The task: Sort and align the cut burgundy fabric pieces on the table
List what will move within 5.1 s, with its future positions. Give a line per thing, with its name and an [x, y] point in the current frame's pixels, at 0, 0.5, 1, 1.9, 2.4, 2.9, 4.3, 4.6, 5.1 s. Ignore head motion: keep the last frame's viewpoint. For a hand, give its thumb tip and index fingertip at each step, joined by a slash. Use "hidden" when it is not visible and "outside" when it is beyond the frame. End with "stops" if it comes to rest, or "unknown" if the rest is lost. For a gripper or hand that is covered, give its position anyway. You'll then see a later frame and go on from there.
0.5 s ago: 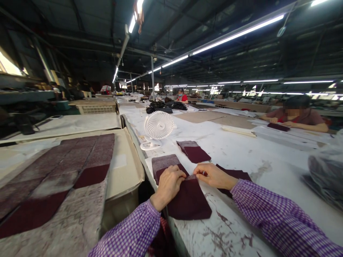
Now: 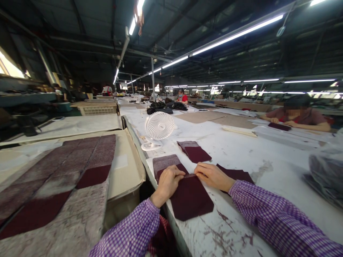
burgundy fabric piece: [191, 197] [191, 197] [188, 197] [186, 198] [186, 195] [231, 178] [235, 178] stops
burgundy fabric piece: [166, 163] [166, 163] [166, 163] [166, 163] [166, 163] [166, 163] [171, 177] [193, 203] [194, 200]
left hand: [182, 175]/[186, 175] [183, 177]/[187, 179] [177, 179]/[180, 179] [166, 179]/[167, 183] [163, 174]/[166, 175] [182, 192]/[177, 182] [160, 174]/[162, 182] [186, 198]/[190, 205] [187, 177]/[190, 177]
right hand: [198, 173]/[196, 176] [199, 177]/[195, 177] [195, 181]/[186, 180] [191, 179]/[171, 178] [184, 180]/[180, 173] [229, 166]/[228, 167] [183, 162]/[180, 170] [190, 185]/[185, 170] [199, 173]/[195, 171]

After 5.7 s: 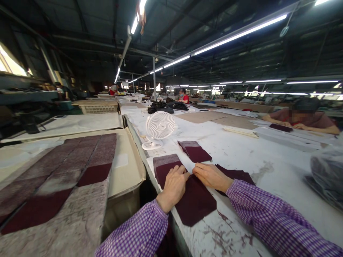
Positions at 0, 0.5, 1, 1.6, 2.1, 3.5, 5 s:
burgundy fabric piece: [195, 200] [195, 201] [190, 201] [188, 204] [188, 205] [231, 180] [240, 181]
burgundy fabric piece: [166, 166] [166, 166] [166, 166] [166, 166] [166, 166] [166, 166] [159, 160]
left hand: [187, 176]/[189, 178] [186, 178]/[191, 180] [174, 183]/[176, 184] [170, 185]/[171, 187] [165, 184]/[167, 181] [178, 190]/[175, 183] [143, 157]/[145, 160]
right hand: [196, 172]/[195, 175] [202, 173]/[191, 172] [201, 180]/[186, 179] [193, 182]/[173, 182] [188, 186]/[167, 185] [231, 171]/[230, 171] [179, 173]/[178, 163]

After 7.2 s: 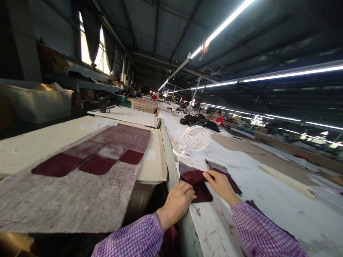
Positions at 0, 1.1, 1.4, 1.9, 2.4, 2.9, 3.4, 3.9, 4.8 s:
burgundy fabric piece: [193, 176] [242, 162] [252, 183] [236, 192] [233, 229] [238, 241] [225, 222] stops
left hand: [197, 196]/[194, 195] [196, 196]/[195, 189] [203, 184]/[204, 184] [217, 191]/[261, 238] [212, 208]/[214, 194] [209, 207]/[212, 200] [212, 196]/[215, 198] [212, 197]/[214, 200] [212, 196]/[217, 201]
right hand: [205, 174]/[205, 176] [248, 159]/[247, 159] [241, 169]/[238, 170] [234, 179]/[226, 172] [224, 245]/[215, 230] [227, 214]/[220, 197] [229, 201]/[225, 197] [227, 199]/[221, 199] [230, 204]/[222, 201]

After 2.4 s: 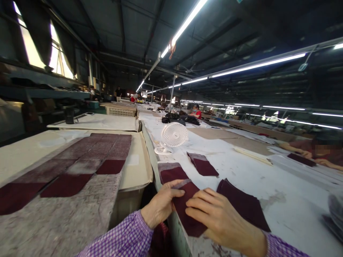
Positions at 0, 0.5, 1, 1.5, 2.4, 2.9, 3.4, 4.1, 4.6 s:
burgundy fabric piece: [189, 207] [197, 214] [197, 201] [200, 201] [195, 201] [189, 203] [177, 206] [173, 206] [170, 205]
left hand: [186, 195]/[188, 182] [183, 195]/[187, 188] [190, 185]/[194, 185] [190, 185]/[193, 188] [190, 185]/[196, 188] [184, 186]/[186, 188] [177, 187]/[177, 188] [168, 184]/[169, 185] [172, 185]/[171, 183]
right hand: [194, 223]/[188, 214] [199, 196]/[194, 183] [205, 184]/[202, 182] [203, 183]/[199, 185] [207, 187]/[201, 186] [201, 190]/[192, 186] [201, 192]/[186, 186] [196, 190]/[175, 186] [187, 192]/[179, 178]

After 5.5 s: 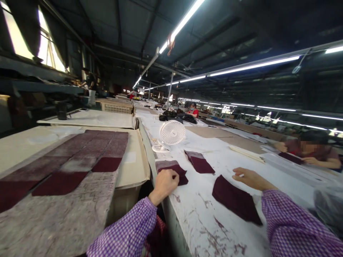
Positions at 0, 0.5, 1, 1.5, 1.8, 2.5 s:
burgundy fabric piece: [175, 172] [173, 171] [175, 178] [177, 186] [193, 204] [183, 182]
left hand: [176, 177]/[178, 182] [170, 170]/[170, 173] unknown
right hand: [231, 178]/[230, 175] [180, 175]/[176, 174] [173, 176]/[171, 171] [191, 167]/[184, 184] [191, 186]/[194, 189] [194, 179]/[198, 185]

